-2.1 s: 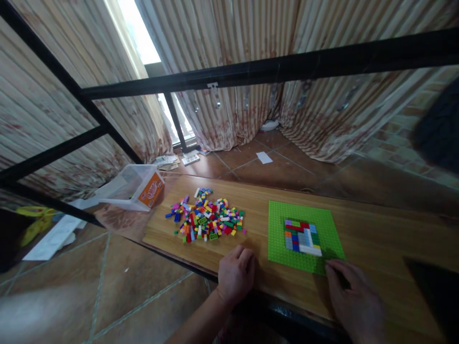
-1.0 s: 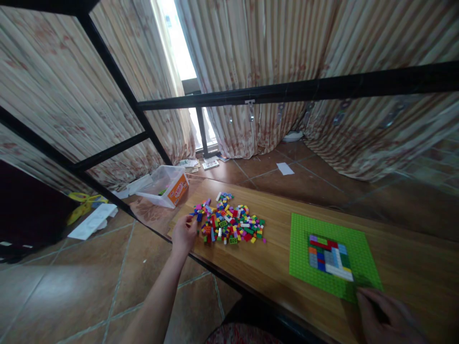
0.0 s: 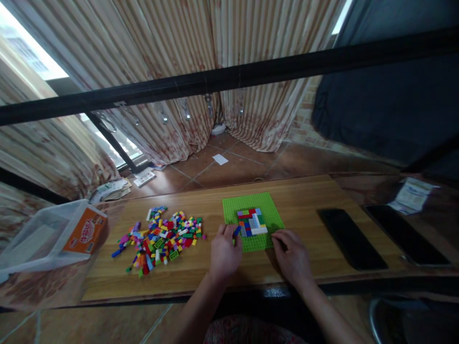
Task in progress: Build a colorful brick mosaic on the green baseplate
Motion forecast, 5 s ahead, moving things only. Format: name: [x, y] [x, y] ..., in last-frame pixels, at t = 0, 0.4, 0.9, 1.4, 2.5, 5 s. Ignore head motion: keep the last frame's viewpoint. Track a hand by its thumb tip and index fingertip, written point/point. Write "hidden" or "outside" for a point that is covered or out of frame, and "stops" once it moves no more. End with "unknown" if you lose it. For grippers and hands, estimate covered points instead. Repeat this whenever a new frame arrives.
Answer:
dark blue brick: [237, 231] [249, 232] [248, 229] [249, 229] hidden [249, 231]
left hand: [235, 236]/[240, 229] [249, 236]/[254, 231] [246, 235]/[248, 216] [245, 234]/[250, 218] [263, 254]/[258, 232] [130, 238]/[135, 229]

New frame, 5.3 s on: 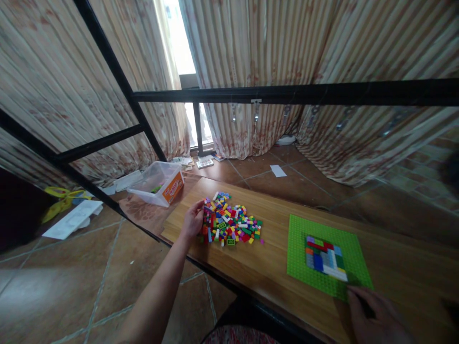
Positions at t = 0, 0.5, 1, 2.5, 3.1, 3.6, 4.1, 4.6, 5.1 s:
long light blue brick: hidden hidden hidden [288, 294] [256, 272] [248, 259] [276, 272] [257, 253] [257, 252]
long yellow brick: hidden hidden hidden [296, 297] [277, 287] [260, 246] stops
left hand: [202, 210]/[206, 201] [208, 209]/[208, 209] [208, 208]/[207, 208] [277, 290]/[281, 299] [252, 267]/[250, 273] [246, 263]/[242, 257] [271, 274]/[273, 271] [215, 247]/[214, 241] [218, 238]/[220, 236]
right hand: [351, 298]/[350, 292] [351, 291]/[347, 287] [354, 290]/[346, 286] [296, 300]/[292, 283] [280, 279]/[275, 282] [271, 256]/[265, 247] [284, 277]/[276, 273] [265, 258]/[259, 252] [267, 259]/[262, 252]

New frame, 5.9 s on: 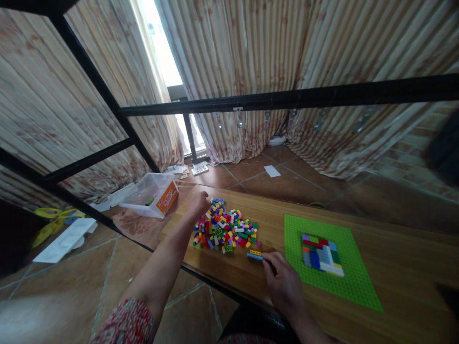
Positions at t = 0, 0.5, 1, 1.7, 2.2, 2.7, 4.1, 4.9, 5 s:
long white brick: [209, 199] [207, 196] [206, 194] [306, 238] [320, 241] [316, 241] [310, 241] [314, 243] [315, 242]
left hand: [208, 203]/[208, 199] [210, 204]/[208, 203] [205, 198]/[203, 199] [294, 237]/[300, 241] [307, 241]/[311, 244] [308, 241]/[309, 246] [302, 236]/[302, 236] [306, 235]/[304, 236] [306, 238]/[306, 238]
right hand: [266, 261]/[259, 258] [266, 259]/[259, 257] [260, 263]/[253, 257] [283, 276]/[272, 269] [363, 282]/[347, 270] [324, 238]/[329, 236] [323, 240]/[325, 236] [329, 242]/[326, 237] [334, 244]/[328, 237]

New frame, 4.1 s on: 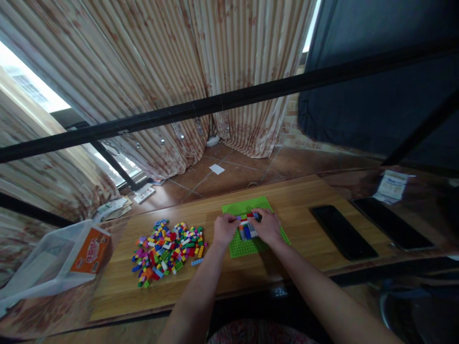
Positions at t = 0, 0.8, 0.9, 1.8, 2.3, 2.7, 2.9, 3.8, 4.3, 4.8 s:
long light blue brick: [197, 262] [197, 262] [197, 262] [199, 263] [206, 265] [222, 251] [224, 249] [198, 264] [195, 264] [192, 264]
long yellow brick: [200, 251] [200, 251] [200, 251] [200, 251] [200, 251] [200, 251] [200, 251] [200, 251] [206, 247] [240, 229]
left hand: [237, 222]/[238, 221] [239, 220]/[238, 221] [238, 222]/[239, 222] [193, 270]/[197, 261] [202, 272]/[203, 270] [219, 257]/[221, 257] [221, 256]/[224, 253] [200, 262]/[200, 257] [204, 252]/[206, 251] [235, 229]/[240, 232]

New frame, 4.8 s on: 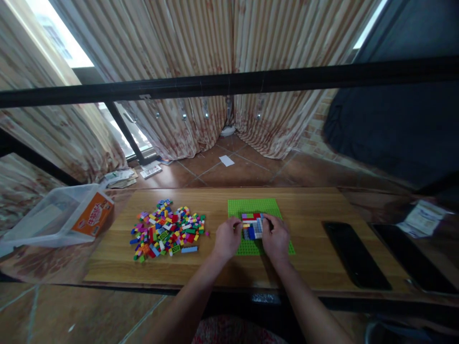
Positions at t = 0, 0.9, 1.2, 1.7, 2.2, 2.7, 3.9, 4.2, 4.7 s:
left hand: [240, 224]/[244, 229] [243, 222]/[244, 225] [243, 222]/[244, 225] [245, 223]/[244, 225] [239, 221]/[241, 228] [191, 266]/[192, 268] [188, 260]/[194, 256] [186, 262]/[192, 257] [156, 254]/[153, 248]
right hand: [266, 220]/[262, 216] [266, 220]/[262, 216] [265, 220]/[262, 216] [253, 221]/[260, 213] [258, 220]/[260, 213] [262, 222]/[261, 217] stops

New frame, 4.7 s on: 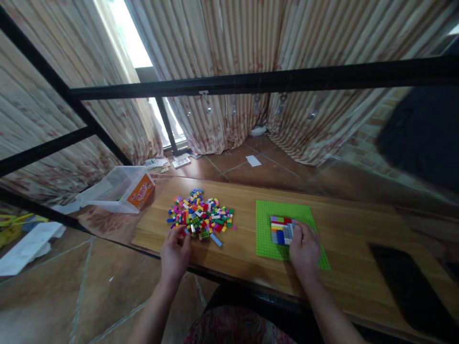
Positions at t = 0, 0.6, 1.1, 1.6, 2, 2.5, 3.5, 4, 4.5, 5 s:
small white brick: hidden hidden hidden hidden hidden hidden [225, 213] [269, 236] [275, 227] [279, 228]
left hand: [190, 233]/[188, 228] [185, 230]/[184, 226] [195, 233]/[195, 229] [211, 227]/[210, 220] [220, 214]/[223, 214] [220, 214]/[223, 215] [225, 215]/[229, 215] [269, 237]/[268, 234] [273, 226]/[273, 232] [276, 226]/[275, 232]

